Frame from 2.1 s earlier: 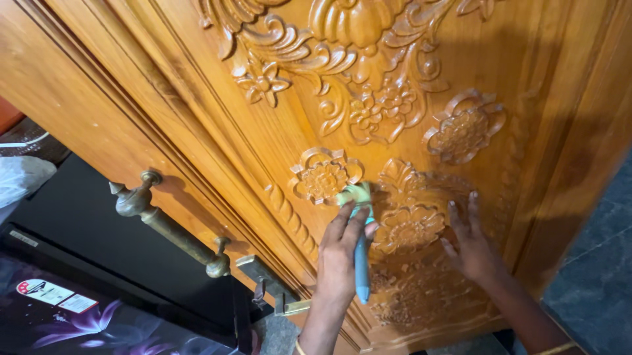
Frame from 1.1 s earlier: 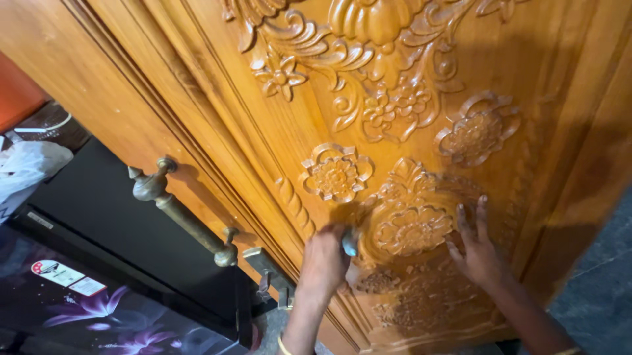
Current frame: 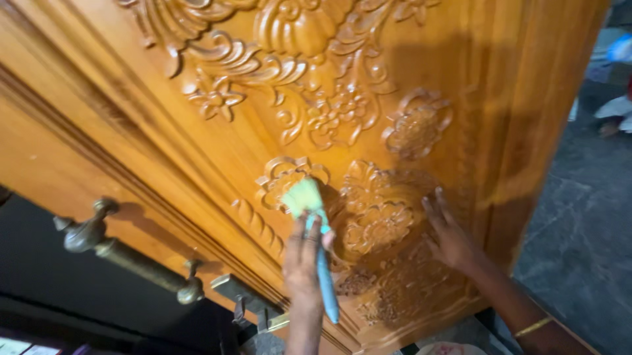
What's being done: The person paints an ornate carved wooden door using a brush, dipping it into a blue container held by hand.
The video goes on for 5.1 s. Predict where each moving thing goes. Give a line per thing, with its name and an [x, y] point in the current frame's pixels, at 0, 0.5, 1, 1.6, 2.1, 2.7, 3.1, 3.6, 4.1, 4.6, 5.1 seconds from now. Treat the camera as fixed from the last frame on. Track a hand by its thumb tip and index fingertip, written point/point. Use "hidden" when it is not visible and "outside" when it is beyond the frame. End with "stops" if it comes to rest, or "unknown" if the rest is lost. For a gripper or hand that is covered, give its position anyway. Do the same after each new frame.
paintbrush with blue-grey handle and pale green bristles: [317, 247] [406, 273] [541, 326] outside outside outside [462, 216] [481, 154] [450, 155] [452, 146] [424, 171]
white plastic mug with blue ADR rim: [622, 51] [622, 51] [622, 51] outside [566, 313] [413, 319] [418, 286] [424, 273] [423, 279] [337, 249] [320, 250]
left hand: [321, 236]/[316, 216] [421, 271]/[406, 257] [500, 303]/[499, 274] [608, 226]/[574, 195] [495, 323]/[494, 309] [393, 342]/[382, 324] [389, 311]/[366, 287] [394, 295]/[374, 276] [392, 306]/[369, 290] [312, 302]/[292, 275] [288, 301]/[262, 272]
right hand: [425, 237]/[428, 198] [409, 274]/[409, 229] [529, 331]/[530, 319] outside outside [607, 155]/[627, 148] [448, 219]/[454, 214] [466, 160]/[473, 151] [434, 159]/[442, 149] [442, 164]/[438, 154] [426, 179]/[425, 168]

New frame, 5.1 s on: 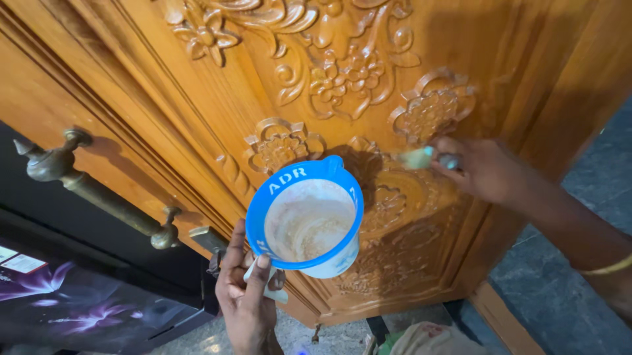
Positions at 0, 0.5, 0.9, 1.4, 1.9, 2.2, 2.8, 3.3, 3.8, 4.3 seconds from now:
paintbrush with blue-grey handle and pale green bristles: [433, 158] [412, 146] [424, 172] [369, 175] [351, 185] [361, 183] [359, 187] [350, 204] [359, 205] [328, 203]
white plastic mug with blue ADR rim: [306, 217] [292, 227] [295, 231] [299, 231] [297, 234] [297, 238] [297, 241] [292, 246] [292, 250] [284, 252]
left hand: [264, 259]/[244, 225] [254, 273]/[231, 237] [260, 268]/[235, 238] [270, 265]/[243, 237] [268, 265]/[243, 241] [271, 267]/[246, 240] [270, 271]/[244, 245] [265, 276]/[240, 249] [266, 281]/[240, 251] [258, 284]/[232, 254]
right hand: [432, 167]/[434, 155] [400, 153]/[405, 141] [415, 183]/[419, 173] [364, 182]/[366, 174] [346, 191]/[351, 184] [352, 183]/[356, 175] [356, 200]/[360, 191] [351, 223]/[347, 208] [356, 214]/[360, 205] [319, 207]/[321, 197]

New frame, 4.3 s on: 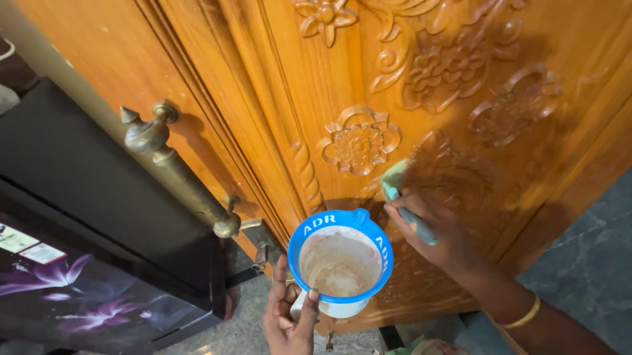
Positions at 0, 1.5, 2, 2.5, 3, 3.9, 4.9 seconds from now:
paintbrush with blue-grey handle and pale green bristles: [403, 207] [446, 194] [452, 192] [434, 194] [401, 212] [408, 193] [432, 139]
right hand: [392, 211]/[395, 201] [433, 198]/[438, 191] [433, 193]/[443, 185] [416, 193]/[426, 184] [389, 213]/[397, 207] [397, 197]/[402, 190] [410, 130]/[427, 128]

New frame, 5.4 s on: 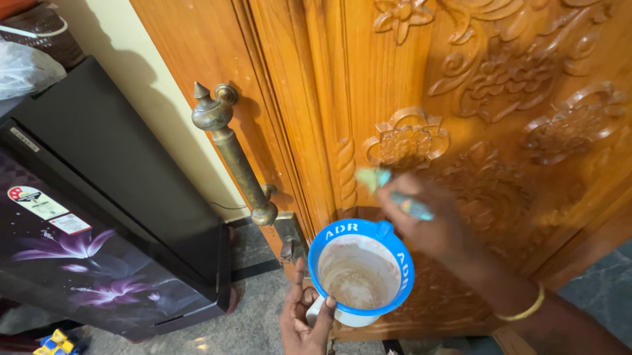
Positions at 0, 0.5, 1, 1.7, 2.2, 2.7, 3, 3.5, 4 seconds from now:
paintbrush with blue-grey handle and pale green bristles: [393, 193] [385, 203] [426, 202] [474, 202] [489, 185] [387, 258] [399, 262] [447, 239] [443, 252]
white plastic mug with blue ADR rim: [360, 269] [360, 275] [363, 279] [366, 277] [353, 281] [335, 290] [333, 295] [346, 285] [347, 287]
left hand: [332, 300]/[300, 265] [331, 308]/[298, 274] [333, 309]/[299, 271] [334, 308]/[304, 271] [330, 311]/[295, 275] [312, 323]/[276, 288] [311, 327]/[275, 291] [321, 319]/[287, 285] [323, 318]/[289, 283]
right hand: [381, 195]/[391, 195] [381, 218]/[385, 211] [409, 202]/[423, 199] [460, 195]/[470, 191] [476, 185]/[476, 176] [389, 275]/[381, 261] [403, 274]/[394, 260] [446, 241]/[446, 232] [437, 260]/[435, 247]

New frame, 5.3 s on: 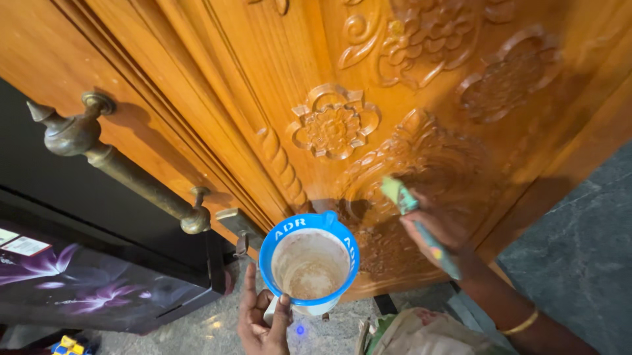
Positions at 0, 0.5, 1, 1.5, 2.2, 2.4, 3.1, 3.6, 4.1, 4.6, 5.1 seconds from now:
paintbrush with blue-grey handle and pale green bristles: [419, 224] [397, 229] [376, 235] [384, 243] [429, 261] [400, 254] [389, 247] [385, 257] [391, 250] [465, 226] [428, 239]
white plastic mug with blue ADR rim: [309, 261] [305, 264] [299, 268] [307, 269] [309, 264] [311, 262] [313, 269] [312, 277] [326, 275] [329, 273] [321, 277]
left hand: [287, 298]/[250, 269] [282, 301]/[244, 274] [278, 307]/[241, 281] [283, 306]/[248, 279] [286, 297]/[252, 269] [289, 297]/[253, 269] [290, 305]/[253, 275] [290, 312]/[252, 282] [302, 309]/[267, 276] [305, 305]/[271, 272] [297, 307]/[262, 277]
right hand: [408, 225]/[409, 216] [402, 250]/[396, 238] [384, 253]/[376, 245] [387, 256]/[380, 241] [421, 257]/[421, 251] [398, 265]/[398, 256] [389, 261]/[390, 255] [387, 263]/[383, 251] [389, 258]/[387, 247] [460, 228]/[464, 222] [422, 245]/[421, 236]

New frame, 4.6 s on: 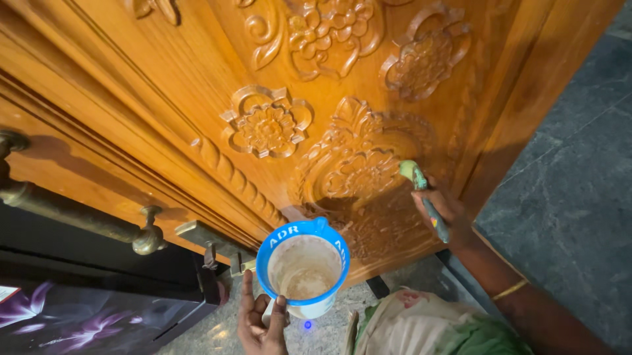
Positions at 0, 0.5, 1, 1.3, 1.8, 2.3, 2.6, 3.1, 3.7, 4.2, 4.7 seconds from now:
paintbrush with blue-grey handle and pale green bristles: [425, 199] [397, 218] [437, 195] [451, 195] [438, 195] [419, 220] [414, 227] [423, 195] [439, 178] [432, 191] [441, 178]
white plastic mug with blue ADR rim: [303, 266] [300, 272] [314, 262] [318, 261] [325, 258] [328, 251] [330, 252] [329, 258] [331, 253] [339, 247] [328, 253]
left hand: [282, 301]/[248, 276] [278, 304]/[242, 282] [295, 294]/[255, 269] [298, 291]/[260, 267] [304, 286]/[267, 261] [308, 279]/[272, 255] [311, 279]/[274, 254] [309, 285]/[270, 261] [311, 281]/[272, 253] [317, 270]/[280, 244] [306, 280]/[269, 256]
right hand: [420, 201]/[423, 195] [393, 224]/[390, 216] [428, 197]/[432, 190] [449, 191]/[449, 191] [441, 193]/[448, 191] [421, 225]/[422, 216] [409, 232]/[407, 226] [421, 197]/[416, 196] [433, 175]/[436, 171] [428, 187]/[423, 188] [431, 176]/[435, 173]

